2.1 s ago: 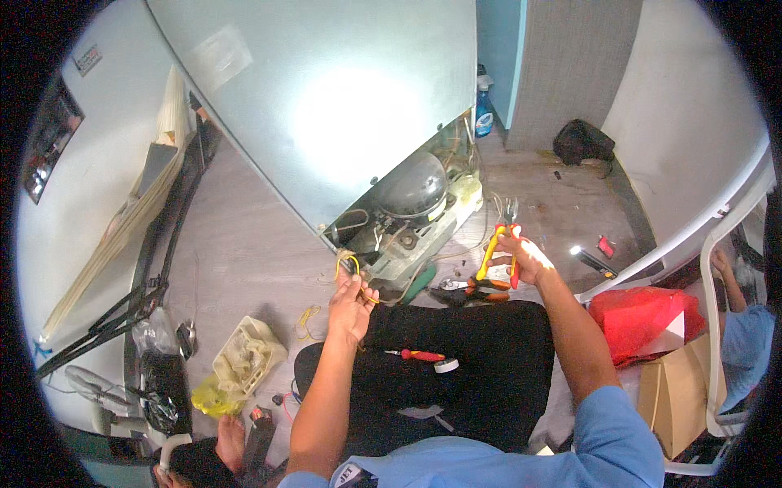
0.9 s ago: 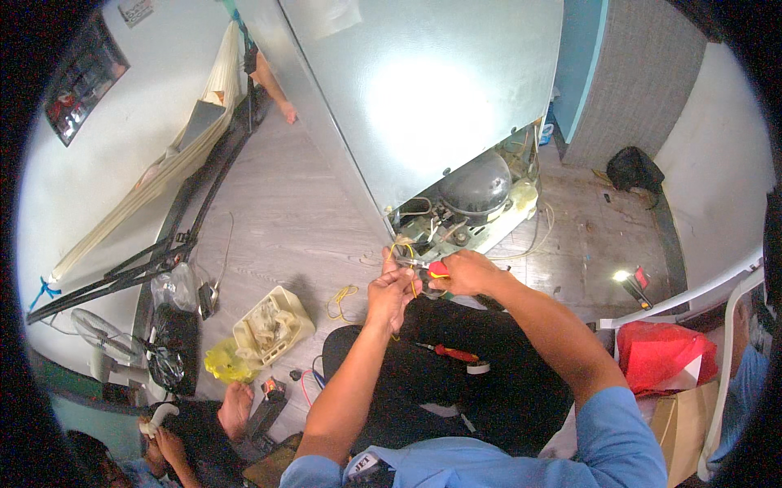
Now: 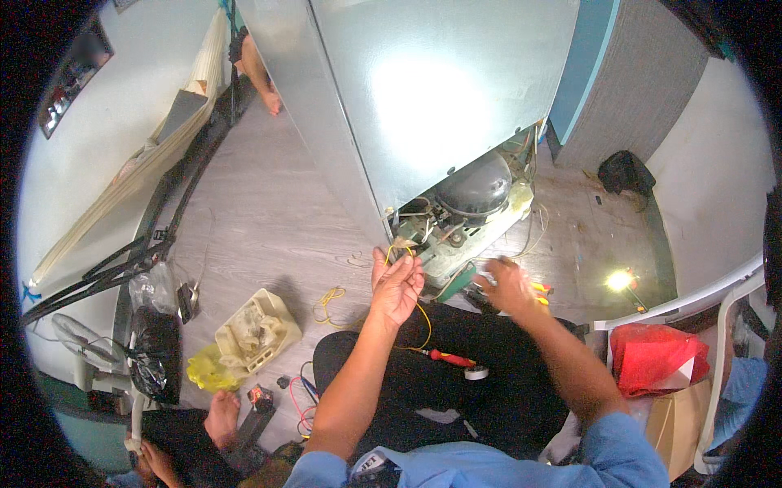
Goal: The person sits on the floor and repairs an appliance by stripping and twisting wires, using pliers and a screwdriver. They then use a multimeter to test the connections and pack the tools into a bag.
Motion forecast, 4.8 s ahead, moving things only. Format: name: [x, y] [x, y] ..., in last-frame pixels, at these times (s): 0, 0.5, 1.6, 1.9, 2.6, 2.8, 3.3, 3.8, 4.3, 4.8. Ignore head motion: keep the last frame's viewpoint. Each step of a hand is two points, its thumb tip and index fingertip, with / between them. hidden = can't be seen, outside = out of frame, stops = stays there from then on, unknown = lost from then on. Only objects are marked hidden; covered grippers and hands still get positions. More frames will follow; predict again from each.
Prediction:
red and yellow cutting pliers: [538, 293] [538, 293] [538, 293] [538, 293] [538, 293] [538, 293] [538, 293] [538, 293] [526, 292] [514, 290]
right hand: [475, 284]/[487, 274] [410, 265]/[412, 257] [431, 270]/[416, 254] [422, 264]/[422, 256] [422, 255]/[420, 258] [419, 255]/[420, 253] [416, 256]/[416, 248] [415, 249]/[417, 246] [466, 280]/[476, 273] [511, 310]/[510, 280]

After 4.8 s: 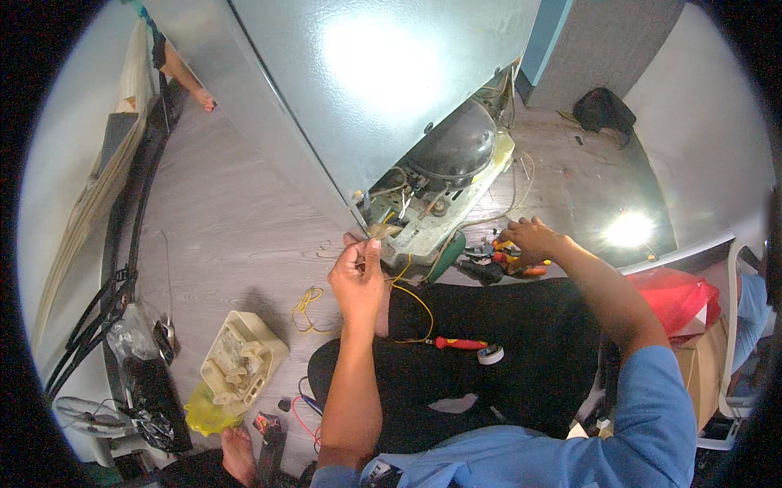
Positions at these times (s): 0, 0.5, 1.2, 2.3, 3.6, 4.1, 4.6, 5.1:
red and yellow cutting pliers: [506, 249] [526, 229] [451, 207] [451, 240] [438, 273] [410, 265] [414, 280] [447, 305]
yellow wire: [429, 314] [434, 311] [430, 307] [425, 305] [426, 312] [422, 329] [419, 345] [428, 313]
left hand: [375, 242]/[374, 247] [370, 244]/[365, 251] [374, 246]/[383, 258] [378, 250]/[364, 237] [379, 248]/[386, 245] [366, 242]/[375, 232] [354, 235]/[405, 218] [420, 259]/[429, 264]
right hand: [510, 273]/[502, 240] [526, 245]/[519, 217] [469, 218]/[464, 200] [442, 253]/[470, 247] [423, 275]/[432, 288] [392, 254]/[399, 262] [397, 266]/[406, 285] [442, 332]/[445, 300]

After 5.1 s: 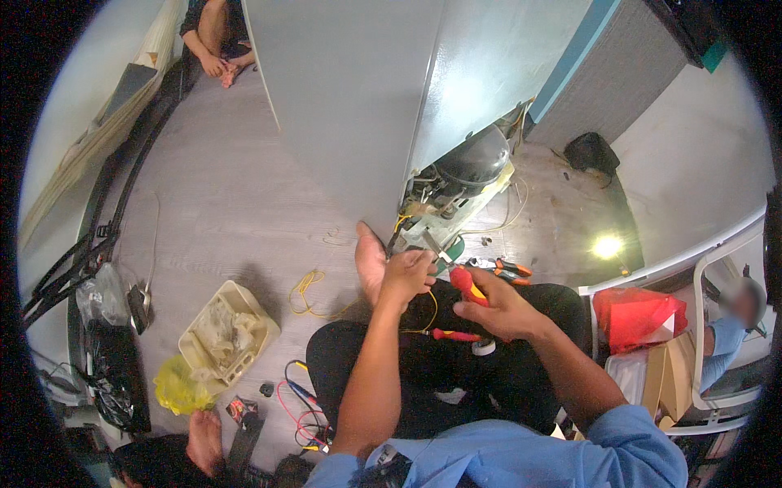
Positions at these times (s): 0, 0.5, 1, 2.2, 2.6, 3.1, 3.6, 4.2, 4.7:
red and yellow cutting pliers: [464, 281] [436, 263] [458, 251] [428, 231] [502, 254] [510, 247] [425, 360] [258, 253] [268, 266]
left hand: [427, 251]/[431, 259] [341, 231]/[351, 229] [389, 235]/[394, 247] [404, 239]/[398, 240] [403, 276]/[396, 269] [523, 259]/[514, 214] [421, 329]/[416, 323] [262, 262]/[253, 251] [387, 271]/[368, 265]
right hand: [454, 309]/[455, 284] [432, 301]/[449, 263] [450, 263]/[450, 249] [427, 246]/[447, 235] [485, 261]/[494, 256] [505, 231]/[492, 243] [528, 240]/[492, 256] [471, 260]/[475, 269] [458, 281]/[459, 280]

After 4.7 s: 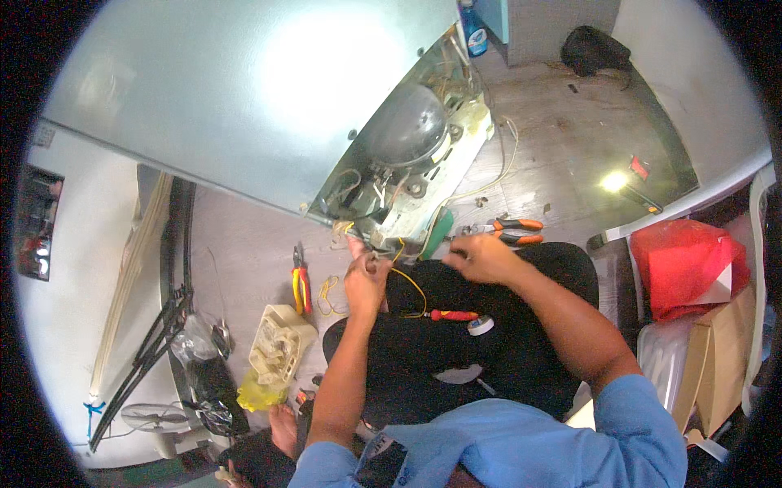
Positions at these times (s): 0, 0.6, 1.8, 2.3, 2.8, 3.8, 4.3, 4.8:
yellow wire: [419, 290] [414, 271] [450, 279] stops
black wire stripper: [469, 243] [469, 243] [469, 243] [469, 243] [469, 243] [440, 235] [409, 216] [405, 210]
grey appliance wire: [430, 234] [400, 254] [438, 237] [437, 237] [435, 242] [423, 254] stops
left hand: [386, 263]/[371, 260] [395, 258]/[395, 259] [406, 241]/[411, 247] [434, 259]/[431, 255] [465, 311]/[458, 301] [386, 209]/[380, 204] [379, 204]/[373, 199] [373, 205]/[367, 201]
right hand: [445, 261]/[455, 256] [413, 325]/[429, 314] [447, 210]/[447, 198] [449, 188]/[448, 199] [452, 214]/[468, 216] [427, 239]/[438, 237] [429, 224]/[401, 204] [419, 216]/[391, 200]

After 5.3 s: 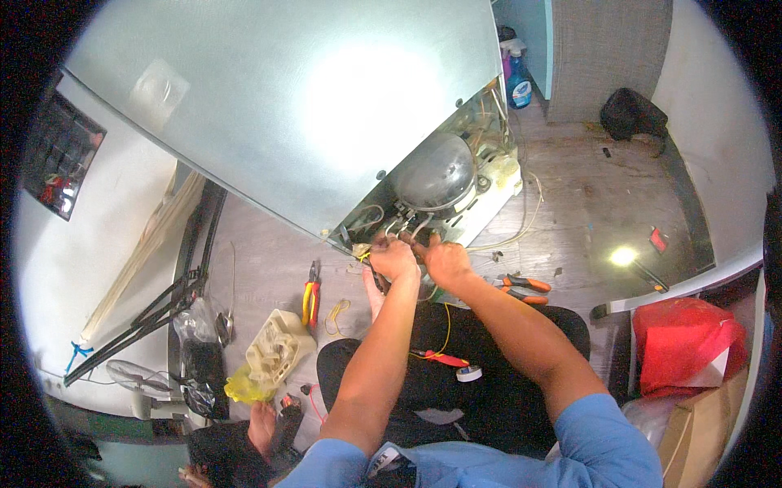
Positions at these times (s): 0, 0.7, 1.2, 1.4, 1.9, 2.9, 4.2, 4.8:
yellow and grey clamp multimeter with leads: hidden [329, 447] [368, 451] [386, 442] [284, 449] [358, 356] [374, 351] [377, 345]
black wire stripper: [419, 250] hidden hidden hidden hidden [477, 295] stops
left hand: [393, 238]/[386, 230] [396, 329]/[383, 309] [351, 449]/[345, 449] [386, 443]/[375, 444] [270, 450]/[265, 437] [347, 374]/[314, 329] [357, 362]/[341, 326] [368, 355]/[345, 320]
right hand: [433, 258]/[410, 240] [477, 240]/[458, 228] [479, 242]/[480, 236] [467, 258]/[475, 253] [383, 348]/[378, 330] [367, 340]/[341, 336] [387, 340]/[354, 349] [391, 335]/[367, 343]

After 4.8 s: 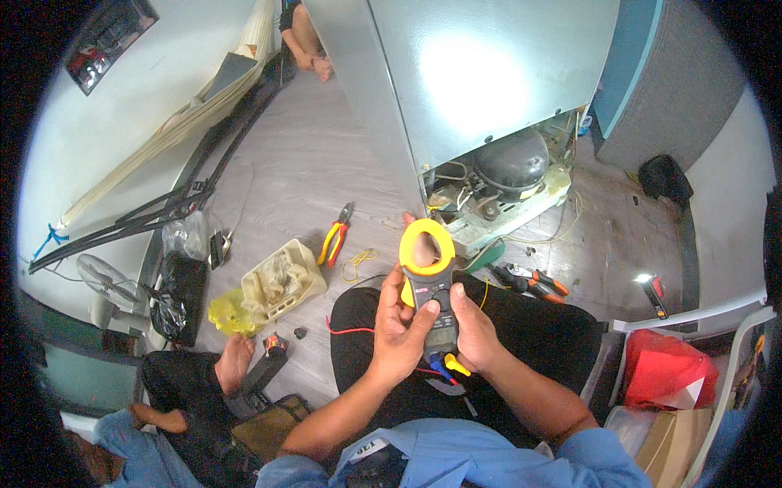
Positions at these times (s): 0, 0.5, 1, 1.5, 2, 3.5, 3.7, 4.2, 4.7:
yellow and grey clamp multimeter with leads: [431, 296] [432, 289] [461, 257] [456, 243] [452, 237] [464, 228] stops
left hand: [434, 301]/[410, 262] [436, 299]/[415, 265] [360, 306]/[356, 294] [360, 311]/[359, 305] [362, 312]/[361, 308] [457, 276]/[457, 270] [461, 277]/[460, 272] [450, 281]/[452, 272] [447, 281]/[451, 271]
right hand: [456, 287]/[420, 292] [455, 276]/[422, 282] [478, 249]/[451, 248] [474, 238]/[447, 232] [466, 236]/[449, 242] [472, 281]/[469, 271] [470, 280]/[472, 272] [467, 282]/[467, 276] [464, 283]/[464, 272]

